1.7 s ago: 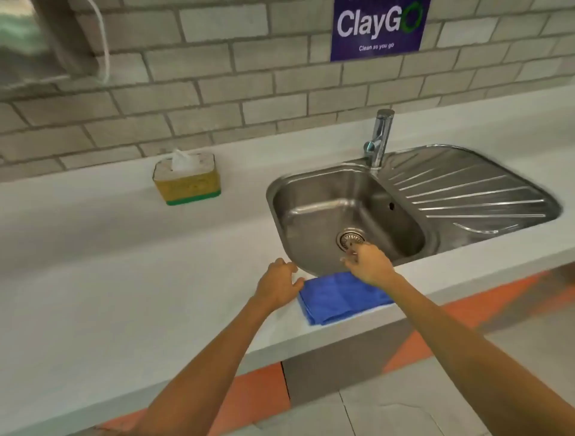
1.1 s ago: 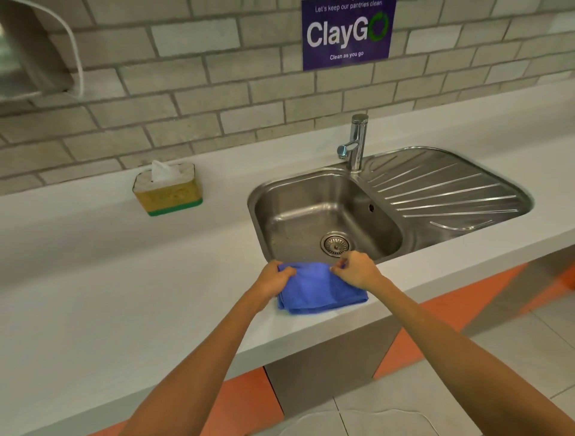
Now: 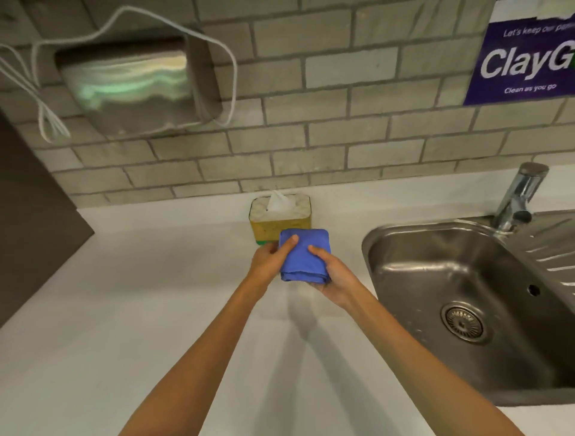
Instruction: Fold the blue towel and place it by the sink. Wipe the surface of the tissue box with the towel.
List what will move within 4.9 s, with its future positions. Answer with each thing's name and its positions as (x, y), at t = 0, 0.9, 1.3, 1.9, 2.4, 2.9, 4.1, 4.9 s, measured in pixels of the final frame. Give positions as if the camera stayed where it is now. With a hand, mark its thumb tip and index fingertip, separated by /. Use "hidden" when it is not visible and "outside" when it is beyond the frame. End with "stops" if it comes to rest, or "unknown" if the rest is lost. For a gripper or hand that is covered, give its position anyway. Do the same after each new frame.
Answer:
blue towel: (304, 254) (240, 227) (247, 222) (233, 245) (230, 242) (245, 247) (252, 248) (251, 254)
yellow and green tissue box: (280, 217) (280, 217) (283, 220) (278, 263) (279, 261) (281, 258) stops
left hand: (295, 236)/(293, 244) (238, 217)/(237, 222) (252, 217)/(251, 222) (239, 233)/(242, 248) (236, 233)/(240, 245) (238, 233)/(234, 235) (263, 251)/(256, 232) (255, 253)/(251, 235)
right hand: (305, 248)/(297, 250) (309, 214)/(316, 213) (306, 219)/(305, 218) (305, 241)/(315, 254) (306, 236)/(315, 232) (301, 231)/(298, 243) stops

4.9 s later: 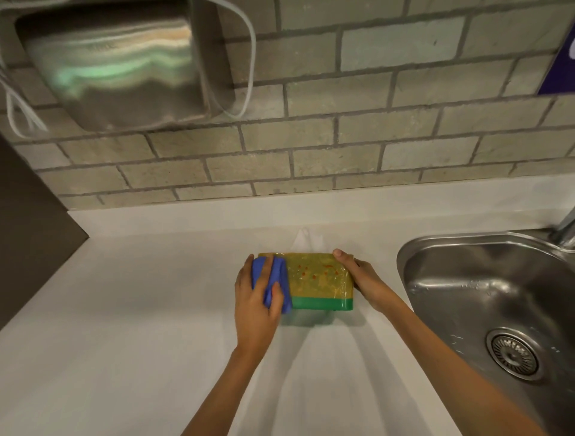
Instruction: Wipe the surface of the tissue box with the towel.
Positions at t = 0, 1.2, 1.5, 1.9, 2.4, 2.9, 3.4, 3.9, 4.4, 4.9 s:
blue towel: (271, 281) (288, 258) (294, 260) (293, 280) (285, 277) (293, 281) (279, 268) (316, 284) (273, 275) (263, 292)
yellow and green tissue box: (307, 281) (313, 277) (311, 278) (306, 273) (304, 272) (301, 269) (303, 271) (296, 267) (300, 263) (296, 271)
left hand: (277, 281)/(270, 256) (312, 256)/(304, 238) (319, 256)/(309, 242) (306, 286)/(299, 267) (298, 280)/(292, 261) (310, 282)/(304, 264) (293, 266)/(286, 250) (339, 289)/(329, 266) (278, 261)/(269, 259) (266, 282)/(257, 285)
right hand: (332, 252)/(327, 262) (332, 247)/(326, 261) (338, 244)/(325, 264) (334, 247)/(337, 269) (333, 246)/(331, 269) (332, 245)/(333, 268) (330, 244)/(334, 267) (331, 246)/(340, 273) (306, 263)/(329, 245) (289, 321)/(323, 280)

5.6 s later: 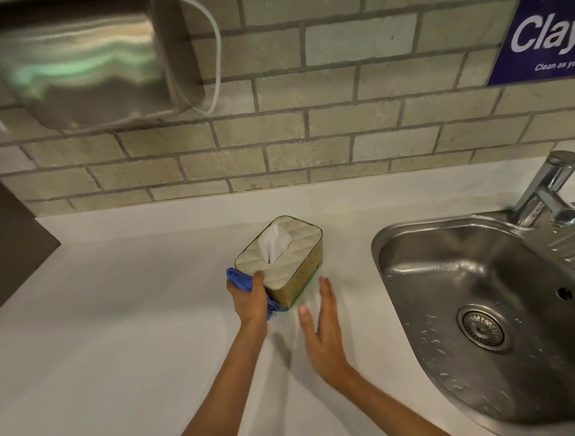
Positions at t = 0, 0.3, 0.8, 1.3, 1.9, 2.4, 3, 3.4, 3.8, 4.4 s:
blue towel: (248, 287) (246, 276) (251, 284) (236, 294) (244, 255) (248, 266) (251, 253) (251, 261) (260, 247) (258, 248)
yellow and green tissue box: (281, 262) (291, 263) (292, 265) (290, 282) (292, 273) (290, 267) (287, 265) (287, 265) (292, 262) (288, 259)
left hand: (258, 272)/(236, 272) (258, 260)/(247, 254) (260, 270)/(247, 263) (246, 253)/(247, 267) (243, 242)/(239, 237) (260, 270)/(256, 247) (268, 257)/(265, 235) (264, 267)/(263, 249) (279, 251)/(276, 228) (275, 245)/(270, 225)
right hand: (298, 304)/(320, 274) (341, 259)/(351, 244) (332, 252)/(324, 247) (323, 249)/(340, 251) (314, 241)/(301, 255) (313, 239)/(303, 253) (310, 238)/(304, 261) (310, 238)/(304, 261) (317, 234)/(305, 259) (310, 232)/(302, 255)

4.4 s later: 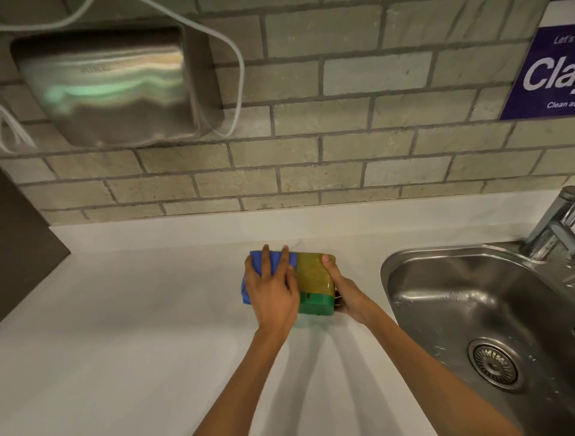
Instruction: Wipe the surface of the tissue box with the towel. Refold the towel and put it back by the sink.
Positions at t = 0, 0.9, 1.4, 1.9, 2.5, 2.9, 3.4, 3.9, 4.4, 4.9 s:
blue towel: (269, 271) (269, 278) (265, 279) (283, 276) (266, 284) (260, 293) (299, 324) (359, 344) (422, 376) (482, 429)
yellow and green tissue box: (297, 282) (294, 280) (293, 277) (292, 271) stops
left hand: (286, 269)/(281, 248) (280, 277)/(277, 263) (274, 274)/(270, 263) (295, 278)/(286, 254) (272, 275)/(257, 274) (273, 287)/(250, 288) (286, 300)/(314, 304) (347, 349)/(357, 341) (431, 341)/(425, 367) (450, 368)/(433, 378)
right hand: (322, 257)/(311, 279) (320, 251)/(316, 275) (318, 249)/(318, 274) (322, 247)/(328, 266) (308, 274)/(323, 273) (300, 291)/(317, 287) (300, 301)/(305, 301) (380, 337)/(372, 333) (443, 351)/(412, 353) outside/(512, 427)

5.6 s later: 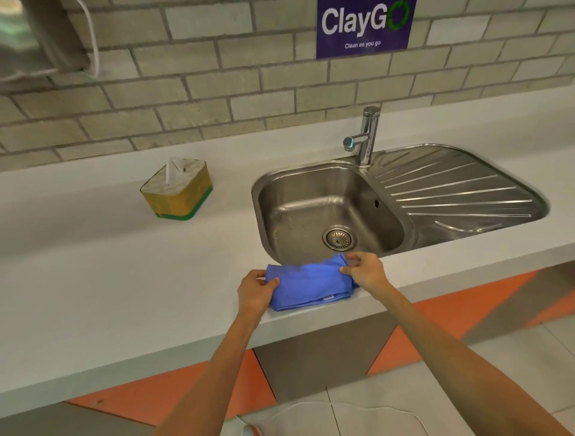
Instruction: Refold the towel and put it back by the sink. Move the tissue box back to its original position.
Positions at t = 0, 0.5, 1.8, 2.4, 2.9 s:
blue towel: (309, 283) (310, 285) (298, 289) hidden hidden
left hand: (276, 279)/(267, 275) (280, 280)/(268, 260) (166, 197)/(165, 204) (151, 186)/(159, 193) (133, 157)/(137, 167)
right hand: (340, 269)/(345, 258) (342, 263)/(346, 251) (216, 168)/(226, 175) (198, 161)/(210, 164) (192, 165)/(202, 166)

